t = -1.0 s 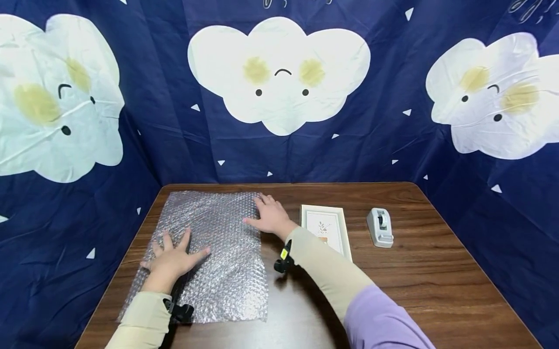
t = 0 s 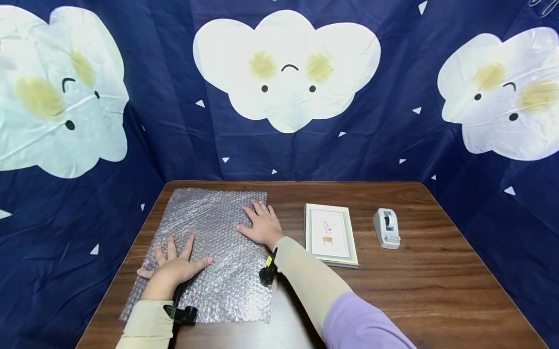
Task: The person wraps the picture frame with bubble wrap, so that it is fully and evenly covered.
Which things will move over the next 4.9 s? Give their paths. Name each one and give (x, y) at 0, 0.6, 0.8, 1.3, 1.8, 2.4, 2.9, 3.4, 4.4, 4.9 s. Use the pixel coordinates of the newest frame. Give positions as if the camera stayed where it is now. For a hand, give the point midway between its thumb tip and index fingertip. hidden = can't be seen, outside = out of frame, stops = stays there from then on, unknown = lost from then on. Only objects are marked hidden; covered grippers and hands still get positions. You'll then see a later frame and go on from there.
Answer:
clear bubble wrap sheet: (211, 246) (212, 246) (213, 247) (215, 246) (216, 244) (216, 242) (217, 240) (219, 240) (234, 239) (234, 238)
left hand: (191, 248) (193, 249) (193, 248) (194, 245) (194, 241) (194, 238) (196, 235) (199, 234) (216, 230) (268, 233)

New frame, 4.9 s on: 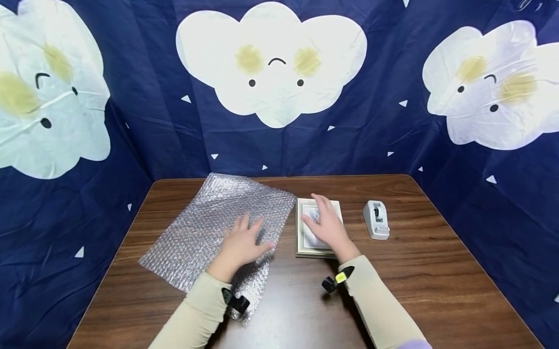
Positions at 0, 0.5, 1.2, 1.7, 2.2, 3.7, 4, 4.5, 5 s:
cream picture frame: (320, 226) (320, 226) (321, 226) (320, 223) (309, 220) (260, 218) (249, 219) (235, 222) (227, 224)
left hand: (260, 229) (293, 238) (297, 240) (296, 237) (285, 236) (234, 235) (223, 237) (208, 241) (201, 243)
right hand: (299, 205) (330, 225) (328, 239) (328, 236) (316, 234) (266, 229) (255, 229) (241, 232) (235, 235)

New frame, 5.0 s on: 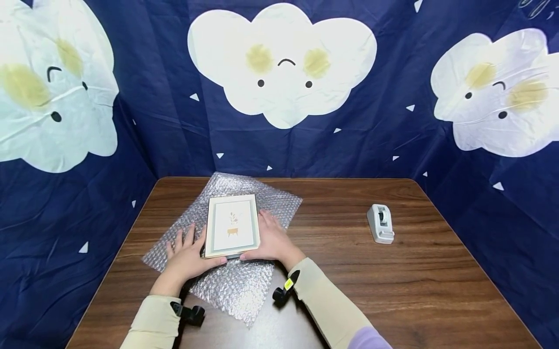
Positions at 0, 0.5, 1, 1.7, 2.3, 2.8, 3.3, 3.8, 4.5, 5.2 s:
right hand: (240, 235) (239, 237) (247, 246) (257, 273) (252, 272) (248, 260) (245, 233) (243, 226) (243, 223) (246, 222)

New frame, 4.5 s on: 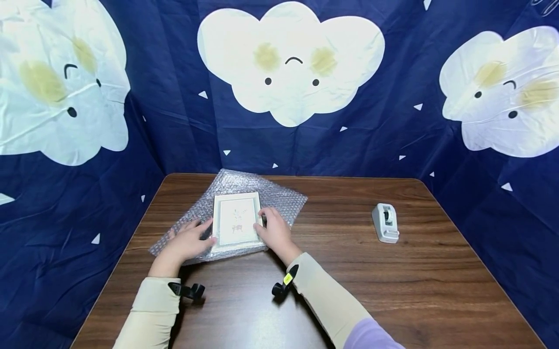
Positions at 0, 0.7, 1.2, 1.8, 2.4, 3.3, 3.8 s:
clear bubble wrap sheet: (235, 226) (236, 227) (246, 232) (265, 241) (274, 245) stops
cream picture frame: (238, 221) (239, 222) (250, 227) (269, 238) (279, 243) stops
right hand: (248, 219) (251, 218) (262, 226) (282, 239) (298, 249) (312, 280) (314, 270)

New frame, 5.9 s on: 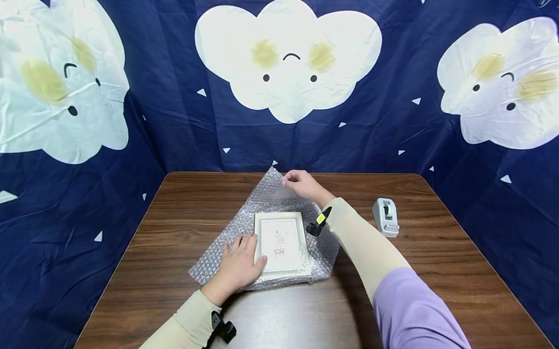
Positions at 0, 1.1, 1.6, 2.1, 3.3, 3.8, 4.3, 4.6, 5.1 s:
left hand: (253, 246) (254, 246) (253, 246) (253, 246) (270, 245) unknown
right hand: (275, 184) (278, 216) unknown

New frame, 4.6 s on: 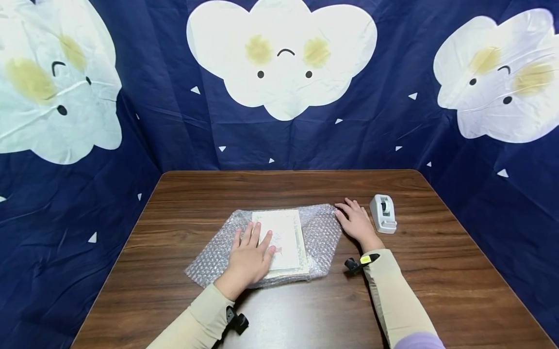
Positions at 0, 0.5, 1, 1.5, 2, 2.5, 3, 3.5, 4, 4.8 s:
right hand: (329, 209) (336, 211) (328, 196) (308, 194) (286, 201) (271, 211) (266, 217) (271, 215) (272, 214) (276, 228)

